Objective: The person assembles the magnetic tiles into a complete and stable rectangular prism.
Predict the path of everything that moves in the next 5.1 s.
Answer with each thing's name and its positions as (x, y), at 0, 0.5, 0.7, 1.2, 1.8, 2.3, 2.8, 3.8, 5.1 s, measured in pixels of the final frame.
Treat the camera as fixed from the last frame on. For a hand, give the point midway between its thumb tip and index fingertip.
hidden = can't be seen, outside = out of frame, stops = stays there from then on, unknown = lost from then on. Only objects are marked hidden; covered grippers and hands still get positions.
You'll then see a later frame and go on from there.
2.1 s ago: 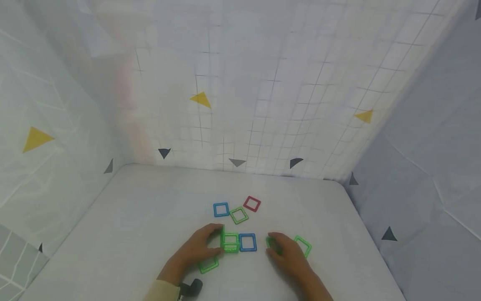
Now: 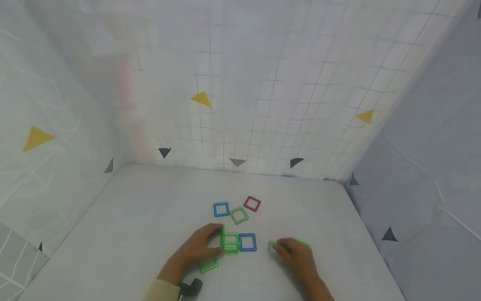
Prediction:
green square magnetic tile: (277, 247) (278, 243) (279, 243) (280, 242) (278, 243) (273, 248) (269, 250) (262, 250) (250, 250)
right hand: (280, 245) (282, 242) (285, 242) (289, 241) (288, 245) (283, 248) (279, 249) (272, 249) (260, 250)

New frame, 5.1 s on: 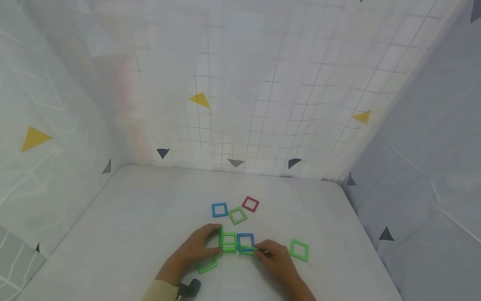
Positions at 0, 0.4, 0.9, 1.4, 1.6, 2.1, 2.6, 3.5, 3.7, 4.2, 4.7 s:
green square magnetic tile: (248, 250) (245, 249) (245, 249) (245, 250) (245, 250) (244, 250) (240, 250) (234, 252) stops
right hand: (258, 250) (256, 249) (256, 247) (256, 248) (255, 248) (255, 248) (254, 250) (252, 255) (251, 257) (253, 255) (265, 242)

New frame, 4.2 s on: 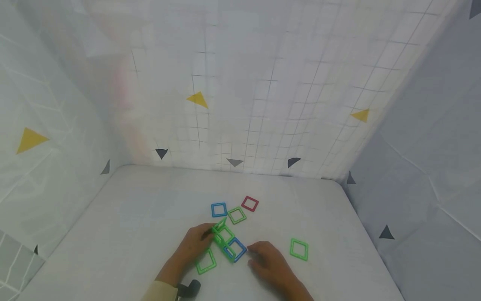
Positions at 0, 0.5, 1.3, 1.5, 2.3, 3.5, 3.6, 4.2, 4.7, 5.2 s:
green square magnetic tile: (299, 249) (299, 249) (299, 249) (299, 249) (295, 244) (296, 242) (297, 242) (306, 241) (304, 240) (290, 237)
right hand: (252, 255) (265, 242) (290, 236) (293, 237) (298, 236) (298, 235) (300, 235) (310, 233) (309, 235) (297, 231)

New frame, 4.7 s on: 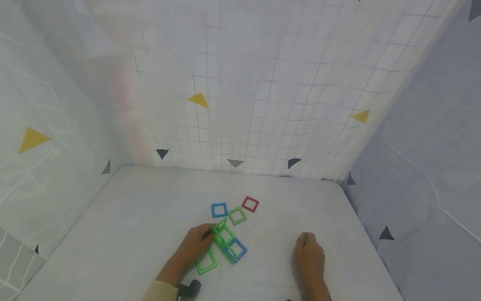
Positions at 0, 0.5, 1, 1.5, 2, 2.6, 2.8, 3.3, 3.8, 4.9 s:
green square magnetic tile: (304, 240) (291, 237) (290, 235) (288, 235) (285, 236) (283, 233) (282, 233) (276, 232) (278, 231) (266, 233)
right hand: (309, 236) (298, 232) (297, 232) (297, 234) (297, 232) (295, 234) (292, 235) (285, 236) (285, 237) (271, 241)

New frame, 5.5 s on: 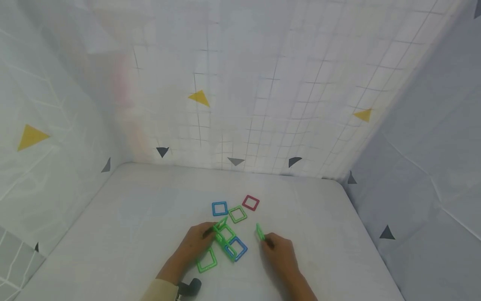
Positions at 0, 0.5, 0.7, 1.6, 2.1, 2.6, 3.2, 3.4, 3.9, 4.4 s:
green square magnetic tile: (260, 232) (256, 231) (254, 231) (249, 229) (245, 229) (243, 229) (240, 228) (239, 228) (236, 227) (235, 227)
right hand: (266, 241) (262, 239) (260, 238) (255, 235) (252, 235) (250, 234) (247, 233) (245, 233) (243, 234) (241, 233)

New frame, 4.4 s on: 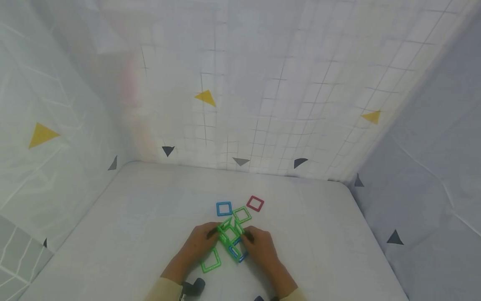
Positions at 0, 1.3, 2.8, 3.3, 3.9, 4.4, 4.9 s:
right hand: (246, 234) (244, 234) (242, 238) (227, 251) (215, 261) (213, 267) (214, 272)

